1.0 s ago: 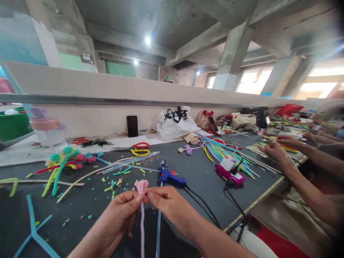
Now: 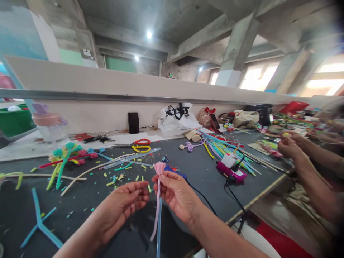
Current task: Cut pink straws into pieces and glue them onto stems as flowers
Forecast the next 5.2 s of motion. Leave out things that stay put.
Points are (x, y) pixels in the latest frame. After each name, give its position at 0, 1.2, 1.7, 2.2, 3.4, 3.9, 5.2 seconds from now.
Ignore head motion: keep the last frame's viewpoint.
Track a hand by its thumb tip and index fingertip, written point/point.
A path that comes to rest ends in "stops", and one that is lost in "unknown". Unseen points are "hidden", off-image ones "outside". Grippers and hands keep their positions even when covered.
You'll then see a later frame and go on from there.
pink pipe-cleaner flower with stem: (159, 173) (142, 194) (146, 190) (151, 187) (146, 192) (147, 192) (140, 194)
left hand: (172, 189)/(175, 184) (169, 184)/(167, 166) (171, 188)/(171, 188) (166, 188)/(166, 190) (168, 190)/(166, 192) (169, 190)/(168, 194) (169, 189)/(170, 188)
right hand: (188, 175)/(187, 175) (173, 199)/(172, 199) (179, 195)/(177, 195) (177, 189)/(180, 193) (179, 197)/(178, 201) (174, 193)/(182, 201) (187, 183)/(170, 189)

